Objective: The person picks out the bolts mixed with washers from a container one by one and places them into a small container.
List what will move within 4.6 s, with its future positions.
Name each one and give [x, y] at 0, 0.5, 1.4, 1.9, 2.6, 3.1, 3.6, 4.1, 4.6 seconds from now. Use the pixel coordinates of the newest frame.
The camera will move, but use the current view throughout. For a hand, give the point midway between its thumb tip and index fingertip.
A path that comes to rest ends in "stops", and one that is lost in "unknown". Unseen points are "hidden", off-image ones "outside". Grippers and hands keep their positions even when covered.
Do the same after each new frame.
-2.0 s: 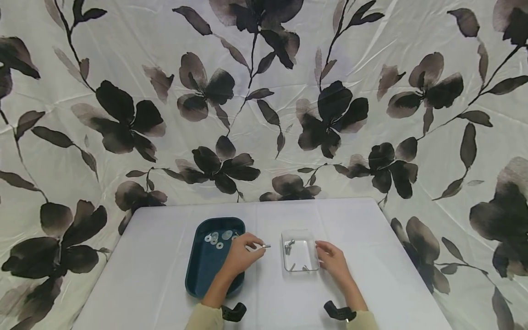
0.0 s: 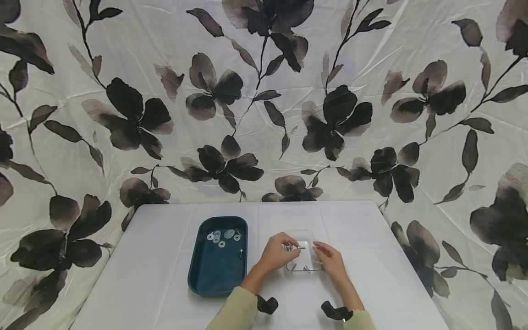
left hand: [291, 247] [295, 246] [271, 236] [247, 234] [225, 233] [224, 231] [226, 229] [229, 230] [232, 233]
right hand: [306, 243] [306, 243] [305, 244] [304, 239] [267, 229] [244, 241] [235, 250] stops

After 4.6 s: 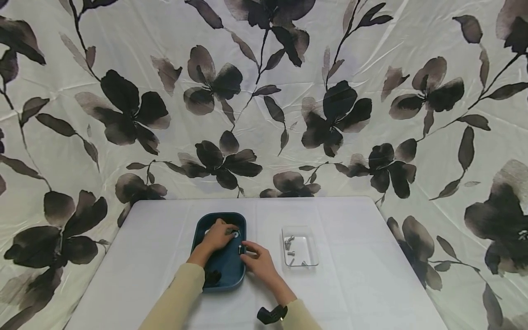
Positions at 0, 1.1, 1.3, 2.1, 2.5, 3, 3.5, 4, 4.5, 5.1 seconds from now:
silver bolt: hidden [238, 242] [239, 240] [237, 228] [235, 227] [239, 228] [244, 229] [250, 232] [260, 231] [276, 235]
left hand: [230, 230] [229, 238] [229, 236] [229, 228] [228, 227] [230, 229] [235, 230] [241, 232] [251, 232] [266, 234]
right hand: [235, 247] [235, 247] [236, 247] [236, 247] [236, 246] [262, 231] [303, 225] [306, 234] stops

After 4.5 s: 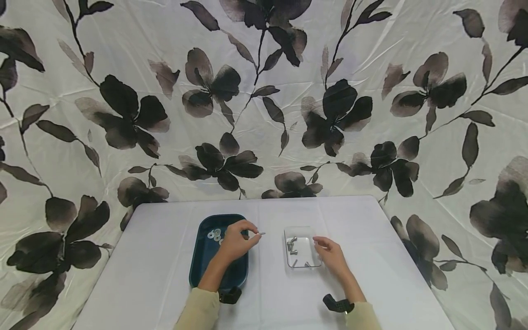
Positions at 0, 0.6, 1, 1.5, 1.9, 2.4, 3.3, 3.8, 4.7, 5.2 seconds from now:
silver bolt: [262, 233] [278, 236] [290, 235] [304, 235] [312, 238] [313, 241] hidden hidden hidden hidden
left hand: [252, 234] [268, 235] [279, 233] [293, 234] [301, 237] [302, 240] [294, 237] [278, 231] [239, 229] [233, 236]
right hand: [306, 239] [306, 238] [306, 238] [306, 239] [307, 239] [307, 239] [306, 239] [306, 239] [271, 231] [246, 243]

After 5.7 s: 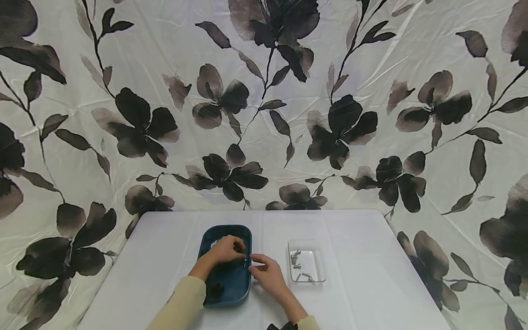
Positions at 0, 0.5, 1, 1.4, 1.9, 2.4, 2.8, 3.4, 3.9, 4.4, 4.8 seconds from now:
silver bolt: [245, 262] [244, 260] [244, 259] [243, 260] [243, 260] [240, 251] [240, 249] [241, 248] [243, 247] [248, 247] [256, 248]
right hand: [243, 259] [242, 263] [242, 264] [242, 264] [242, 264] [242, 264] [242, 265] [243, 265] [250, 260] [279, 247] [305, 244]

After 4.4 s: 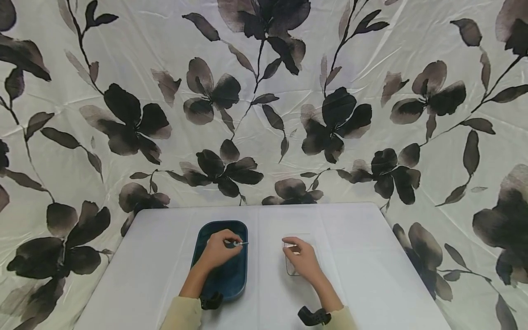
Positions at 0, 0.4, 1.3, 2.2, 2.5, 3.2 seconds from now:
silver bolt: [243, 243] [251, 244] [263, 245] [292, 243] [296, 243] [308, 244]
left hand: [235, 243] [241, 244] [253, 245] [282, 242] [286, 241] [297, 243]
right hand: [274, 243] [300, 239] [307, 246] stops

